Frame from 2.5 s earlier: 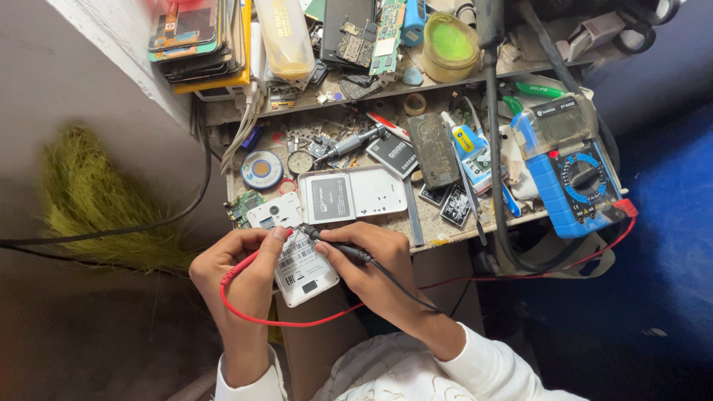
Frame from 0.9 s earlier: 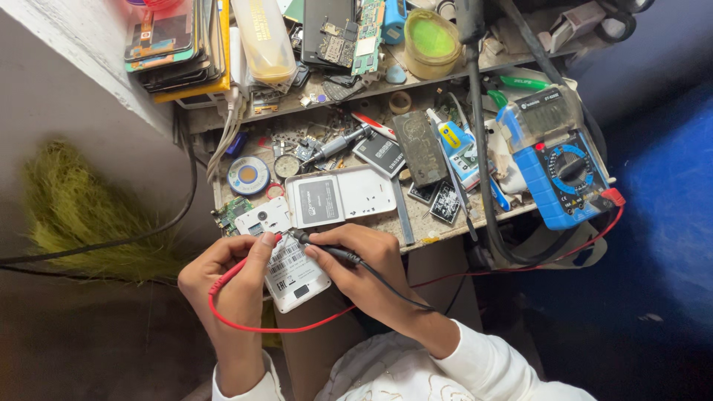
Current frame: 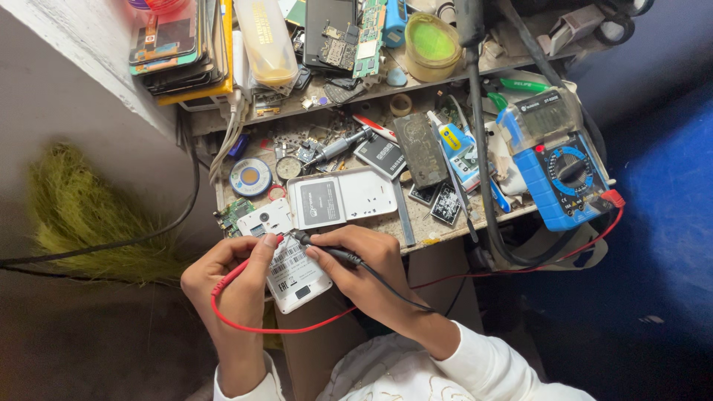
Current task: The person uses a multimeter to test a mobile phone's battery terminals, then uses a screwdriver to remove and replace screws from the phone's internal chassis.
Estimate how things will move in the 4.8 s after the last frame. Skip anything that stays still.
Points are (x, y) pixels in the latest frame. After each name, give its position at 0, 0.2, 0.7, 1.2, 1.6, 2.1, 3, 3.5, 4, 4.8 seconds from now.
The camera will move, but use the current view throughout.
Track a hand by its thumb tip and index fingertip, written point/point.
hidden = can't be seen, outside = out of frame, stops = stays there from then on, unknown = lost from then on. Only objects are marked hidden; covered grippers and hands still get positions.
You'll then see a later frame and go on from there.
white smartphone without back cover: (284, 255) (284, 255) (284, 255) (284, 255) (284, 255) (284, 255) (286, 281) (321, 294) (318, 321) (306, 314)
red multimeter probe: (239, 268) (241, 268) (272, 328) (383, 302) (517, 334) hidden hidden hidden hidden hidden
black multimeter probe: (328, 250) (328, 250) (344, 252) (415, 294) (528, 316) hidden hidden hidden hidden hidden
gray precision screwdriver: (339, 146) (339, 146) (339, 146) (339, 146) (339, 146) (339, 146) (339, 146) (339, 146) (339, 146) (394, 97)
left hand: (269, 238)/(268, 241) (269, 236)/(266, 242) (288, 293)/(272, 299) (369, 319)/(368, 291) (371, 367)/(364, 372) (291, 334)/(290, 330) (275, 330)/(294, 325) (319, 352)/(325, 336) (285, 332)/(315, 272) (267, 326)/(324, 285)
right hand: (312, 253)/(315, 240) (313, 255)/(315, 242) (332, 256)/(336, 243) (386, 293)/(382, 269) (516, 332)/(507, 316) (538, 309)/(540, 314) (642, 270)/(656, 277) (349, 315)/(347, 268) (347, 237)/(340, 219) (377, 136)/(382, 114)

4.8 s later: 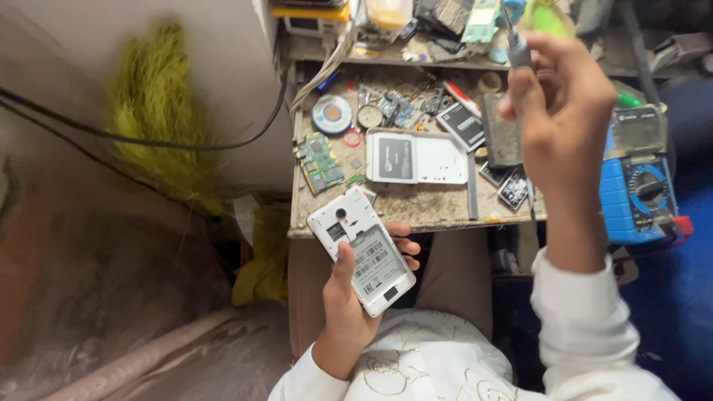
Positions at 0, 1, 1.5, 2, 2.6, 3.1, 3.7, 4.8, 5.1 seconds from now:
white smartphone without back cover: (362, 252) (377, 228) (384, 234) (384, 233) (406, 223) (410, 223) (420, 225) (387, 222) (357, 225)
gray precision screwdriver: (519, 53) (489, 182) (498, 193) (490, 197) (513, 229) (475, 220) (458, 222) hidden hidden
left hand: (338, 244)/(393, 225) (325, 220)/(386, 178) (336, 217)/(380, 179) (327, 219)/(381, 182) (361, 202)/(411, 176) (372, 202)/(421, 181) (388, 204)/(428, 183) (338, 210)/(378, 175) (302, 219)/(342, 177)
right hand: (513, 76)/(522, 57) (481, 180)/(487, 172) (486, 185)/(490, 182) (482, 188)/(485, 187) (501, 230)/(518, 212) (466, 220)/(480, 203) (449, 225)/(459, 212) (468, 162)/(464, 153) (449, 161)/(460, 154)

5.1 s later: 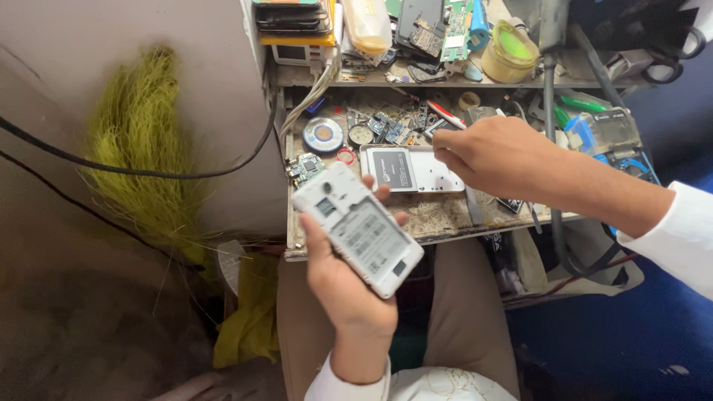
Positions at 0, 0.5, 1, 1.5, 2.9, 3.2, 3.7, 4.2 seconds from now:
white smartphone without back cover: (356, 228) (298, 242) (300, 241) (299, 241) (344, 247) (375, 225) (378, 237) (386, 243)
dark gray phone battery with white border: (392, 169) (392, 169) (392, 169) (392, 169) (481, 223) (483, 231) (514, 319) (539, 276)
left hand: (299, 219)/(337, 176) (224, 248)/(267, 188) (225, 244)/(269, 186) (226, 244)/(269, 188) (278, 233)/(325, 184) (313, 206)/(361, 161) (321, 217)/(371, 172) (330, 224)/(385, 176)
right hand: (440, 158)/(450, 153) (437, 152)/(426, 137) (432, 158)/(424, 143) (436, 162)/(430, 150) (501, 215)/(501, 194) (507, 212)/(481, 193) (518, 329)/(503, 294) (546, 287)/(544, 242)

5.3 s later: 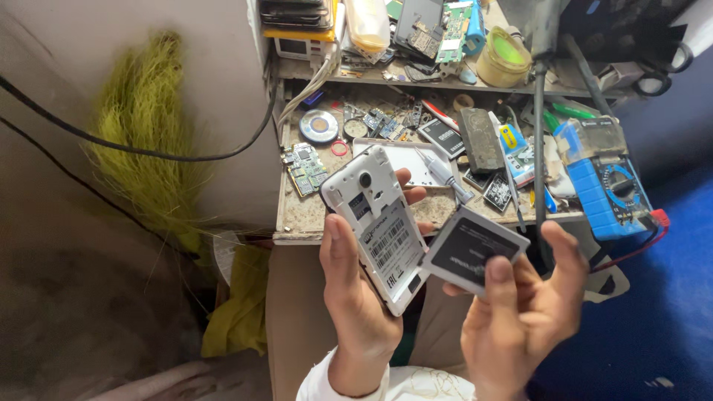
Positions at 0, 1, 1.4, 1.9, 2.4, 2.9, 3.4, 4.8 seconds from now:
white smartphone without back cover: (377, 228) (386, 225) (387, 226) (386, 224) (387, 226) (390, 214) (395, 218) (385, 208)
dark gray phone battery with white border: (475, 252) (402, 249) (409, 242) (399, 238) (397, 236) hidden hidden hidden
left hand: (325, 219)/(373, 173) (330, 202)/(397, 177) (331, 197)/(394, 175) (331, 195)/(403, 176) (335, 197)/(398, 182) (360, 202)/(363, 171) (382, 196)/(366, 168) (386, 202)/(355, 164)
right hand: (487, 260)/(511, 234) (425, 285)/(405, 235) (446, 278)/(414, 230) (429, 267)/(406, 227) (414, 257)/(397, 228) (405, 277)/(411, 231) (425, 264)/(424, 232) (450, 192)/(459, 174)

